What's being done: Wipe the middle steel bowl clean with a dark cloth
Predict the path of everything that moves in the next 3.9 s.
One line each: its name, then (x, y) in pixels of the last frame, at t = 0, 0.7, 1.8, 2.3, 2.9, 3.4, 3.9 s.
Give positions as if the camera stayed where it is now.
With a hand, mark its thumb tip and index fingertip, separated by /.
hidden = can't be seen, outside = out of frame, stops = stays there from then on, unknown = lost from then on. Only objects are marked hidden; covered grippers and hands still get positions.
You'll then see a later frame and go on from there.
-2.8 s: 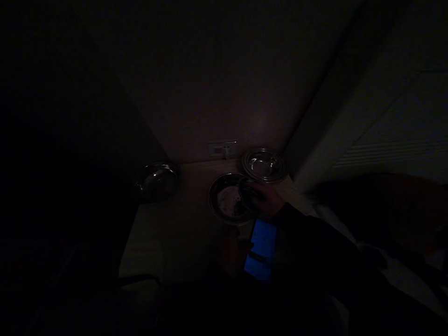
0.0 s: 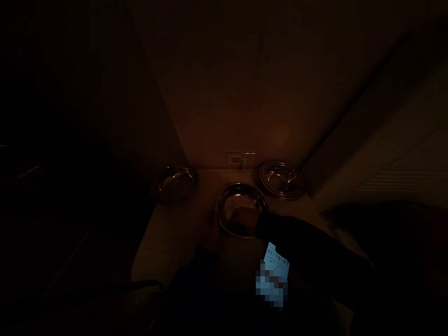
shallow steel bowl: (242, 209) (241, 210) (241, 205) (233, 203) (230, 208) stops
dark cloth: (234, 223) (226, 207) (214, 205) (211, 215) (240, 228) (251, 210) (253, 217)
left hand: (216, 210)/(220, 206) (215, 211)/(220, 206) (215, 213)/(216, 210) (211, 213)/(210, 208) (206, 211)/(207, 205) stops
right hand: (226, 224)/(223, 216) (223, 213)/(221, 205) (209, 205)/(210, 197) (213, 218)/(206, 211) (235, 236)/(229, 234) (254, 228)/(243, 228) (251, 232)/(240, 229)

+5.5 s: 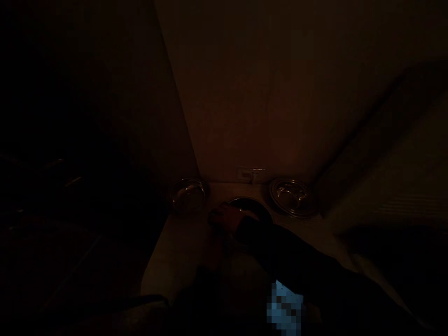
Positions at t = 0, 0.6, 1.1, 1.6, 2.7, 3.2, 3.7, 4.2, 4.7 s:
shallow steel bowl: (248, 217) (242, 226) (243, 225) (241, 216) (242, 209) (242, 209) (242, 209) (246, 218) (240, 212)
dark cloth: (216, 218) (238, 214) (242, 221) (238, 240) (273, 229) (296, 225) (291, 234) (310, 242) (296, 235)
left hand: (220, 230)/(221, 224) (218, 229)/(220, 222) (218, 228)/(220, 222) (218, 223)/(221, 221) (254, 216)/(259, 211) unknown
right hand: (215, 224)/(211, 220) (235, 219)/(234, 211) (233, 220)/(232, 212) (238, 239)/(228, 236) (300, 226)/(289, 207) (306, 213)/(294, 200) (298, 231)/(288, 219) (314, 229)/(303, 218) (298, 221)/(294, 214)

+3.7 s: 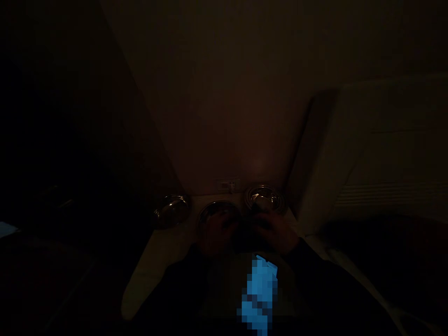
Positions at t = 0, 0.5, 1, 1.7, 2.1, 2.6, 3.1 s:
shallow steel bowl: (218, 217) (220, 224) (220, 221) (214, 204) (222, 191) (218, 185) (219, 186)
dark cloth: (248, 231) (267, 237) (262, 235) (250, 211) (239, 202) (223, 191) (220, 188)
left hand: (235, 223)/(239, 215) (235, 224)/(235, 217) (236, 242)/(237, 231) (201, 191)/(208, 197) (212, 177)/(220, 184) (207, 177)/(215, 179) (210, 178)/(216, 179)
right hand: (254, 228)/(247, 219) (267, 224)/(260, 216) (260, 221)/(260, 215) (250, 196)/(245, 194) (237, 189)/(238, 186) (225, 191)/(221, 179) (225, 194)/(218, 179)

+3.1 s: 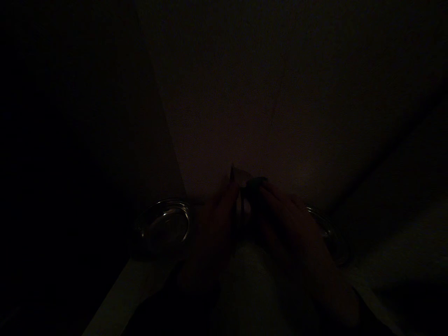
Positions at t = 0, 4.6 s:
dark cloth: (256, 205) (243, 224)
right hand: (262, 219)/(254, 187) (245, 236)/(233, 208)

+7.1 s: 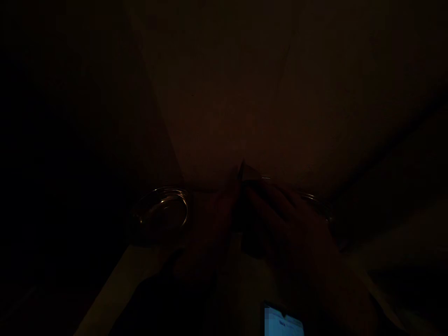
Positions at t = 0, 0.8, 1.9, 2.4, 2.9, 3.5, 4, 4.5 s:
left hand: (240, 178)/(252, 185) (240, 186)/(247, 188) (235, 187)/(244, 188) (241, 183)/(249, 187) (243, 184)/(248, 190) (242, 182)/(251, 191) (244, 183)/(253, 191) (247, 187)/(255, 193)
right hand: (256, 215)/(244, 189) (255, 217)/(242, 194) (252, 222)/(238, 202) (253, 212)/(245, 188) (258, 210)/(249, 188) (261, 211)/(248, 193) (264, 209)/(250, 190) (264, 206)/(253, 185)

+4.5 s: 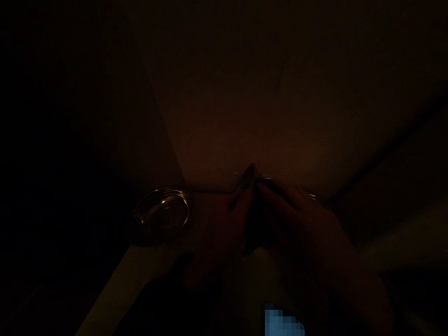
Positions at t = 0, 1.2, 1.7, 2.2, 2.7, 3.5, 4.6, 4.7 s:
left hand: (251, 187)/(258, 194) (254, 188)/(260, 196) (247, 187)/(255, 189) (247, 186)/(252, 188) (243, 184)/(251, 187) (247, 185)/(253, 186) (243, 183)/(249, 187) (247, 184)/(251, 189)
right hand: (267, 207)/(256, 185) (266, 207)/(256, 184) (265, 208)/(254, 187) (262, 213)/(250, 192) (262, 214)/(248, 195) (260, 215)/(252, 185) (264, 215)/(249, 192) (267, 210)/(254, 186)

